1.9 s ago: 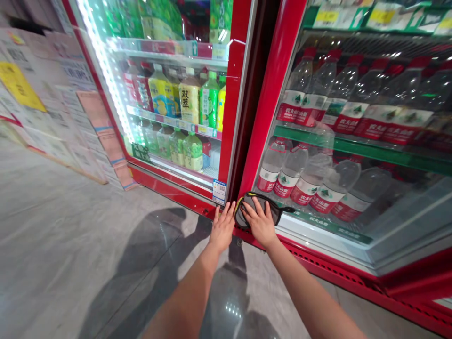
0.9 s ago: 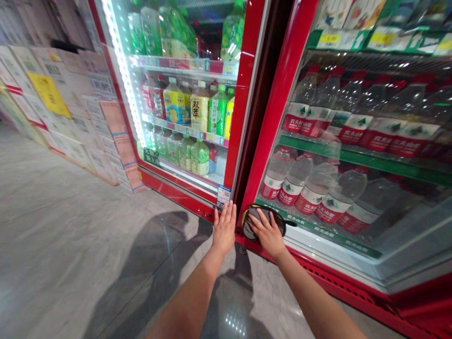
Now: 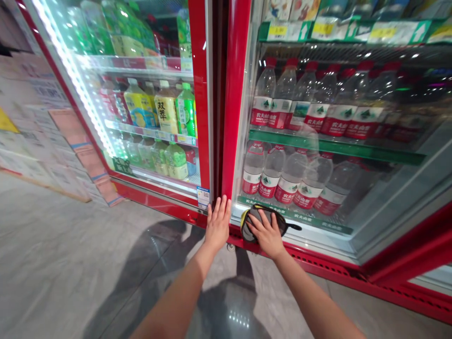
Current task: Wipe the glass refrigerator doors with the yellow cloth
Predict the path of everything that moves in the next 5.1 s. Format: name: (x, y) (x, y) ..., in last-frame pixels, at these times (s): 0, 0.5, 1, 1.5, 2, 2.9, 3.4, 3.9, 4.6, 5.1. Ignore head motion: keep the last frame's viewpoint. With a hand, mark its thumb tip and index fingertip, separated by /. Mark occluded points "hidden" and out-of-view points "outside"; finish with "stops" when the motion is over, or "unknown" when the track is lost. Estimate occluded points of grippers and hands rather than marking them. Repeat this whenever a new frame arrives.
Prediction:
yellow and gray cleaning cloth: (263, 223) (278, 224) (300, 231) (321, 231) (328, 229) (357, 220) (372, 220) (377, 243) (341, 201) (329, 216)
left hand: (222, 222)/(230, 200) (236, 220)/(246, 202) (253, 218)/(263, 200) (273, 218)/(288, 203) (283, 220)/(298, 206) (302, 222)/(320, 207) (350, 232)/(376, 217) (364, 229)/(384, 208) (346, 214)/(377, 202) (330, 224)/(357, 225)
right hand: (254, 228)/(245, 221) (268, 229)/(259, 222) (289, 234)/(280, 227) (309, 234)/(300, 226) (316, 232)/(307, 222) (334, 227)/(352, 204) (374, 220)/(364, 215) (388, 230)/(387, 232) (451, 223)/(440, 214) (415, 234)/(405, 230)

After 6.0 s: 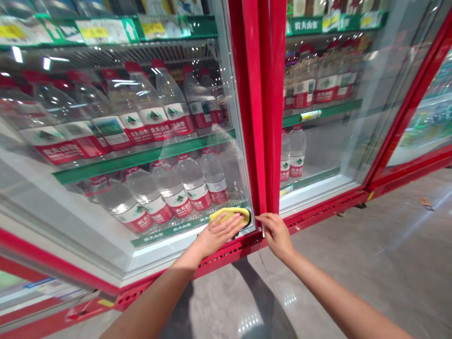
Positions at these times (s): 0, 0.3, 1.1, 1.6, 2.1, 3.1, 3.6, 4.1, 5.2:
yellow and gray cleaning cloth: (230, 219) (237, 217) (230, 199) (246, 193) (252, 222) (233, 218) (236, 210) (231, 205) (188, 222)
left hand: (231, 228)/(247, 224) (244, 228)/(254, 222) (238, 214)/(248, 204) (245, 205)/(263, 202) (256, 231)/(264, 230) (237, 233)/(247, 224) (245, 220)/(258, 212) (236, 218)/(250, 205) (197, 235)/(202, 218)
right hand: (267, 226)/(253, 219) (269, 221)/(258, 217) (274, 210)/(262, 198) (287, 204)/(279, 190) (287, 208)/(279, 194) (279, 212)/(268, 210) (274, 212)/(263, 211) (268, 211)/(255, 208) (225, 224)/(203, 219)

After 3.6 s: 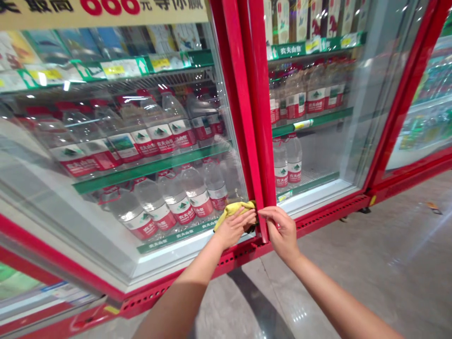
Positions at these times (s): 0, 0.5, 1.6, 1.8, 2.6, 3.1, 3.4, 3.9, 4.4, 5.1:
yellow and gray cleaning cloth: (236, 216) (231, 211) (190, 228) (193, 242) (159, 237) (104, 261) (137, 257) (98, 281) (108, 295) (97, 260)
left hand: (245, 226)/(257, 218) (236, 224)/(248, 211) (199, 241)/(203, 224) (205, 251)/(209, 234) (180, 246)/(175, 230) (138, 251)/(107, 247) (163, 255)/(148, 243) (119, 265)/(95, 264) (119, 275)/(106, 276) (126, 244)/(105, 240)
right hand: (268, 216)/(257, 215) (262, 215)/(250, 213) (224, 229)/(203, 225) (218, 226)/(197, 221) (200, 237)/(179, 238) (185, 243)/(159, 246) (174, 251)/(145, 257) (168, 257)/(135, 263) (151, 271)/(118, 279) (169, 248)/(140, 251)

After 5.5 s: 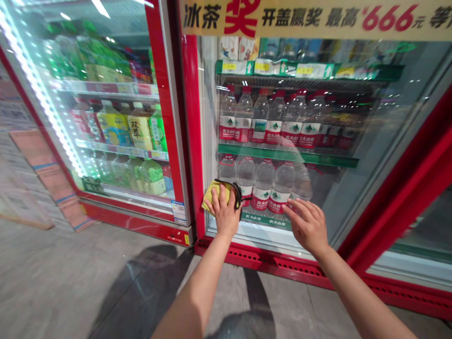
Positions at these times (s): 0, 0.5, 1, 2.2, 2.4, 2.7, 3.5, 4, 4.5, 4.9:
yellow and gray cleaning cloth: (222, 197) (241, 195) (255, 197) (316, 191) (316, 207) (324, 204) (338, 195) (392, 137) (340, 182) (334, 196)
left hand: (239, 204)/(234, 190) (258, 208)/(258, 191) (271, 213)/(276, 195) (318, 209)/(348, 196) (321, 219)/(347, 220) (330, 219)/(354, 218) (335, 210)/(370, 211) (386, 166)/(431, 152) (336, 203)/(365, 199) (334, 214)/(352, 214)
right hand: (293, 215)/(281, 207) (320, 218)/(307, 208) (340, 228)/(323, 216) (370, 235)/(358, 231) (372, 237)/(358, 231) (376, 235)/(361, 225) (416, 227)/(408, 210) (432, 219)/(435, 200) (439, 219)/(443, 199) (422, 217)/(426, 196)

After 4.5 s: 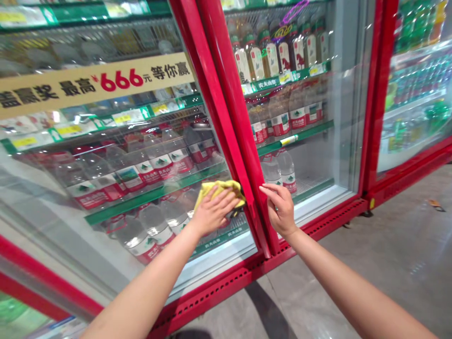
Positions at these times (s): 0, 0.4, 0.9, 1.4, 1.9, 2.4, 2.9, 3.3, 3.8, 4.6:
yellow and gray cleaning cloth: (220, 198) (226, 209) (209, 211) (172, 224) (151, 233) (121, 250) (81, 276) (41, 278) (49, 287) (75, 204)
left hand: (228, 216)/(240, 202) (232, 225)/(244, 215) (213, 229)/(225, 212) (190, 238)/(193, 219) (177, 238)/(163, 222) (148, 256)/(138, 238) (115, 276)/(105, 256) (69, 265)/(35, 258) (76, 274)/(44, 264) (119, 206)/(98, 184)
right hand: (270, 198)/(258, 187) (259, 204)/(246, 193) (244, 212)/(229, 202) (229, 224)/(211, 216) (214, 236)/(193, 232) (202, 246)/(180, 246) (192, 263)/(168, 265) (177, 274)/(153, 279) (166, 284)/(138, 292) (188, 231)/(171, 225)

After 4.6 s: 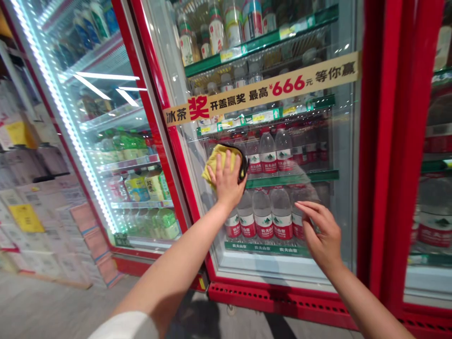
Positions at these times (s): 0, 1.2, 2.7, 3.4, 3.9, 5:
yellow and gray cleaning cloth: (225, 166) (259, 178) (323, 161) (343, 129) (340, 190) (327, 174)
left hand: (243, 176)/(238, 156) (271, 195)/(282, 174) (330, 181)/(359, 157) (356, 150)/(382, 127) (346, 214)/(376, 204) (330, 193)/(359, 179)
right hand: (306, 217)/(294, 205) (337, 206)/(327, 191) (392, 200)/(386, 178) (423, 195)/(417, 174) outside (400, 182)/(391, 165)

